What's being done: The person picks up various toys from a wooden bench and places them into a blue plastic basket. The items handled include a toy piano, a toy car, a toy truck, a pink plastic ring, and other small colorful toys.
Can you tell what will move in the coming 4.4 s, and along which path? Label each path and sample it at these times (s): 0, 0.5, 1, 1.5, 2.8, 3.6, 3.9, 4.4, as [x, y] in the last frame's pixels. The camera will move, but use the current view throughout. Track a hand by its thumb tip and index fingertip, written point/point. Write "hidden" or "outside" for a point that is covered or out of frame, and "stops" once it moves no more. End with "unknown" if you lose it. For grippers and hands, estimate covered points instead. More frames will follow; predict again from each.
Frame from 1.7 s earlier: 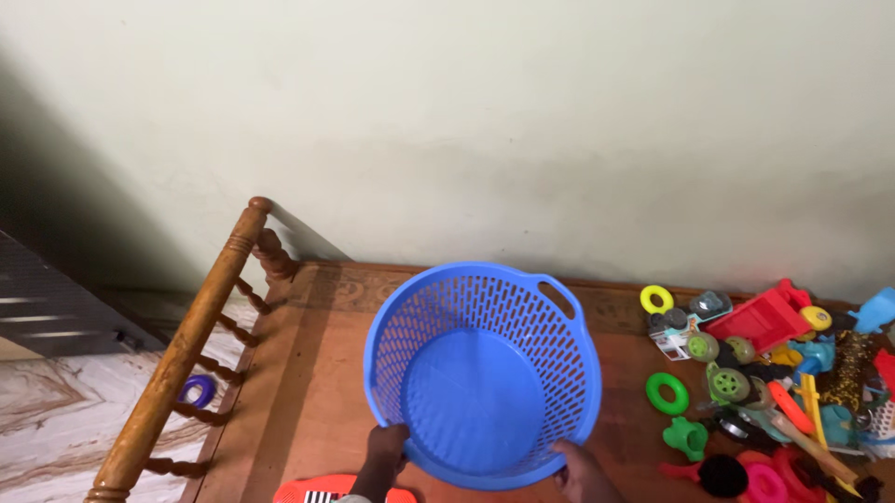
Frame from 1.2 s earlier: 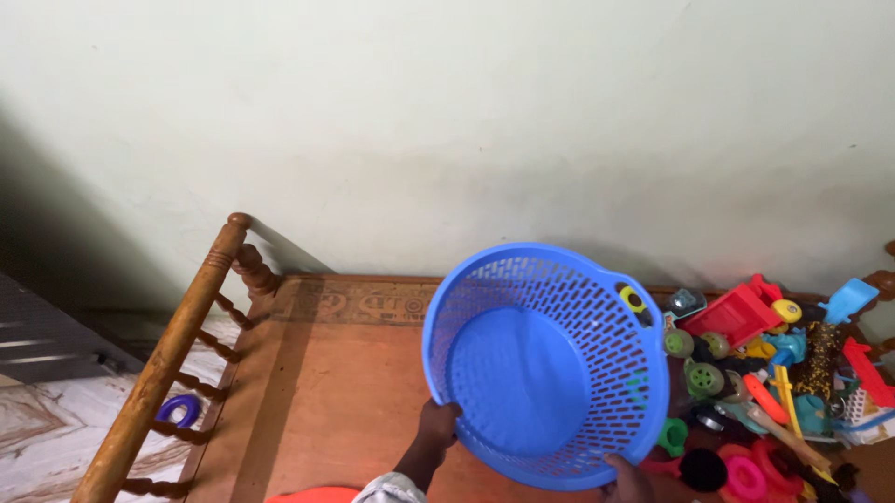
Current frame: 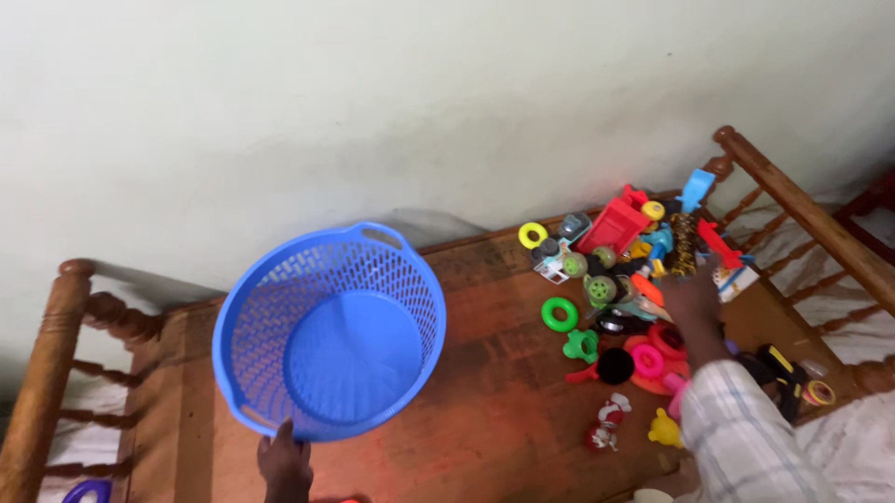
orange toy piano: outside outside outside outside outside outside outside [189, 386]
left hand: [306, 431]/[291, 407] [323, 488]/[276, 480] outside outside outside outside outside [15, 452]/[11, 416]
right hand: [665, 275]/[720, 250] [521, 421]/[529, 415] [420, 478]/[426, 451] outside/[386, 488] [370, 497]/[383, 488] [384, 498]/[386, 494] [371, 462]/[371, 452] [339, 337]/[335, 316]

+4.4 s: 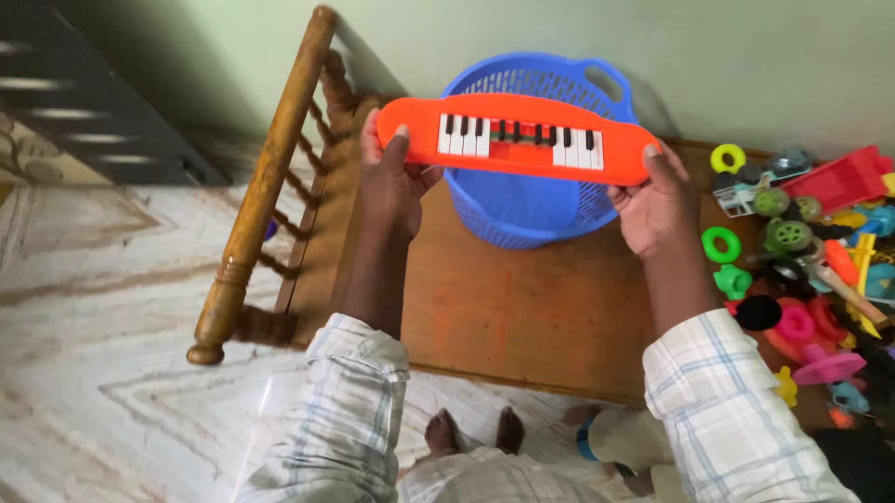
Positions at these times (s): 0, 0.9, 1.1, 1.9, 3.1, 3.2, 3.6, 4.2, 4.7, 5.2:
orange toy piano: [517, 140] [570, 119] [592, 122] [552, 150] [516, 214] stops
left hand: [400, 133]/[386, 112] [439, 102]/[454, 98] [465, 96]/[496, 106] [524, 165]/[526, 156] [477, 216]/[473, 225] [468, 214]/[468, 225] [462, 205]/[468, 215] [502, 214]/[519, 226] [573, 221]/[586, 237] [665, 257]/[668, 278]
right hand: [654, 149]/[641, 135] [761, 147]/[742, 125] [792, 147]/[772, 127] [715, 169]/[690, 175] [547, 242]/[565, 242] [557, 249]/[569, 248] [601, 286]/[619, 286] [658, 316]/[673, 320] [710, 338]/[720, 343] [774, 393]/[776, 395]

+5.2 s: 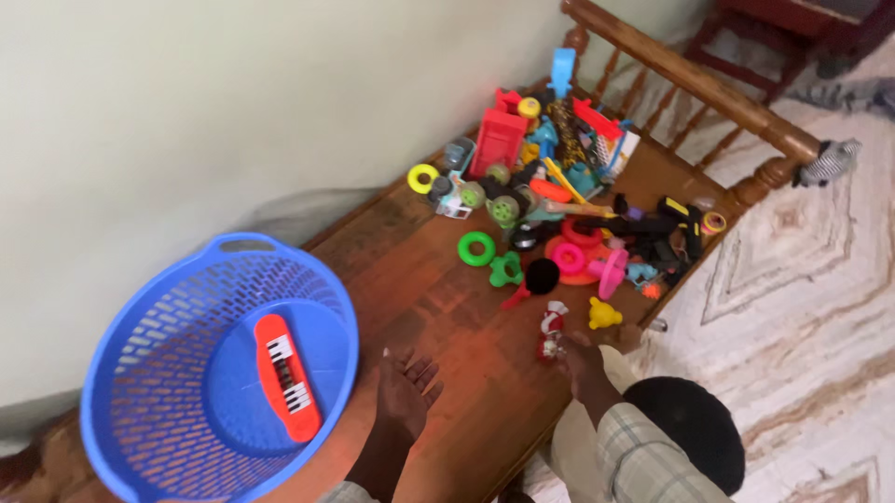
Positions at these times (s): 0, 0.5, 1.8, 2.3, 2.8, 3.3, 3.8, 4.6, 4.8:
red and white toy figure: [552, 331] [552, 331] [539, 336] [534, 322] [490, 268] [383, 257] [273, 314] [296, 374] [309, 381]
left hand: [386, 351]/[413, 348] [475, 310]/[480, 316] [543, 333]/[536, 329] [534, 325]/[526, 323] [497, 281]/[492, 274] [393, 292]/[393, 281] [269, 372]/[263, 351] [280, 428]/[277, 415] [274, 437]/[258, 425]
right hand: [561, 336]/[564, 333] [562, 318]/[561, 318] [546, 340]/[543, 339] [540, 328]/[541, 317] [502, 283]/[504, 266] [398, 289]/[396, 265] [285, 357]/[279, 332] [275, 418]/[279, 398] [283, 419]/[290, 385]

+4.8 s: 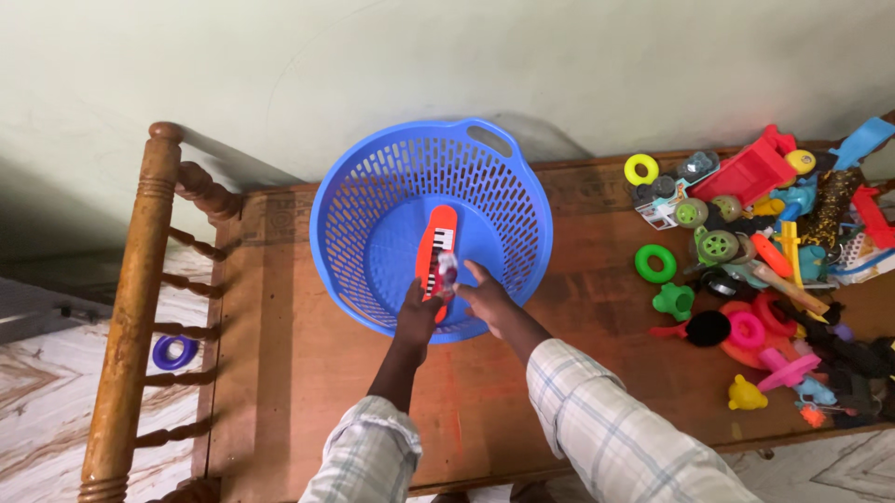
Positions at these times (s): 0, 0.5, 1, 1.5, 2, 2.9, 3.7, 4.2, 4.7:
red and white toy figure: [446, 271] [423, 280] stops
left hand: [439, 294]/[425, 276] [384, 316]/[375, 304] [378, 320]/[378, 314] [500, 268]/[496, 263] [588, 276]/[579, 271] [743, 344]/[713, 333] [761, 348]/[740, 344] [741, 358]/[719, 348] [758, 378]/[736, 360]
right hand: [455, 285]/[465, 263] [486, 306]/[500, 287] [537, 326]/[549, 300] [660, 372]/[676, 359] [757, 427]/[768, 424] [887, 481]/[877, 471] [849, 415]/[836, 408] [775, 394]/[769, 392] [766, 394]/[761, 382]

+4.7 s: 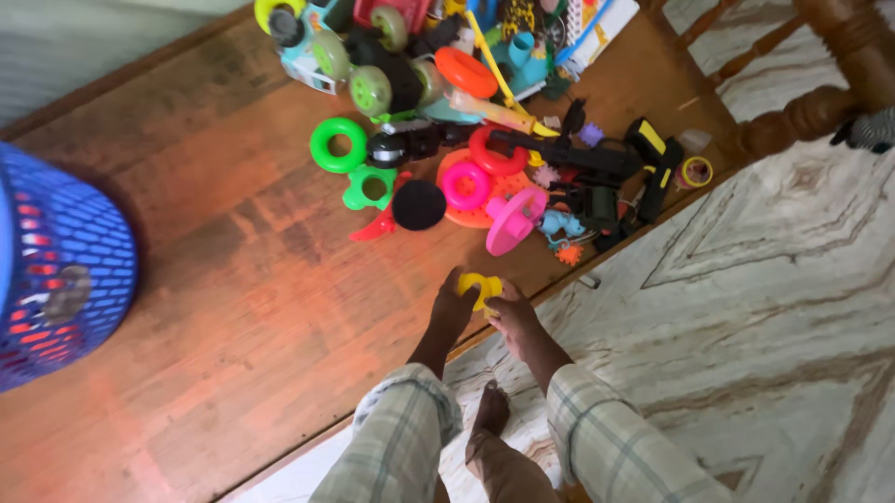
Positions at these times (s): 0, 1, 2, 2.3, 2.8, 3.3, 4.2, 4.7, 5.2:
small yellow toy: [480, 289] outside outside outside [38, 319] [34, 330] stops
left hand: [476, 286]/[461, 267] outside outside outside outside/[52, 309] outside [96, 343]/[136, 318] [286, 264]/[304, 256] [415, 237]/[421, 240]
right hand: [489, 302]/[493, 282] outside/[11, 242] outside outside/[11, 294] [37, 301]/[60, 294] outside/[30, 263] [234, 258]/[241, 248] [452, 232]/[447, 229] [548, 220]/[546, 215]

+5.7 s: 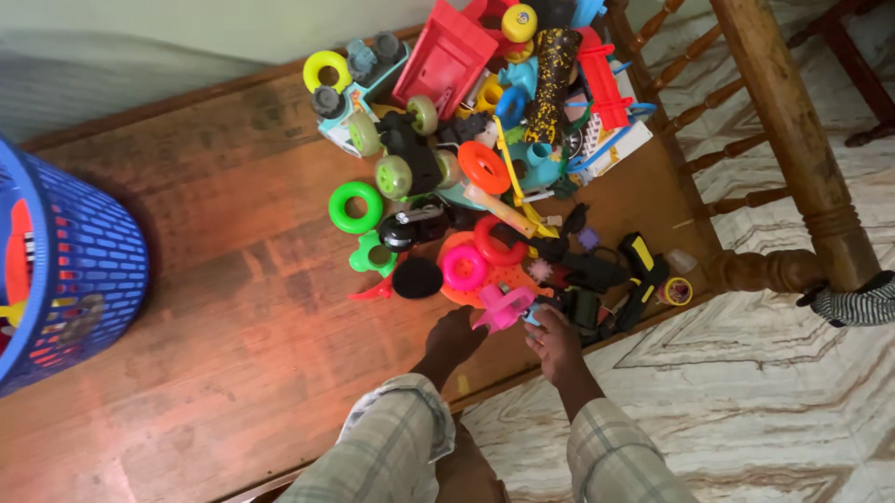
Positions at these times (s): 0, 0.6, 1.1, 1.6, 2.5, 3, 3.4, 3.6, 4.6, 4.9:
pink plastic disc with stem: [503, 309] [491, 321] [445, 259] [263, 210] outside outside outside outside outside [35, 318]
left hand: [487, 328]/[471, 310] [468, 319]/[467, 315] [398, 280]/[410, 279] [150, 268]/[181, 232] unknown
right hand: [542, 314]/[540, 306] [554, 317]/[547, 314] [488, 254]/[475, 239] [282, 223]/[263, 182] outside unknown

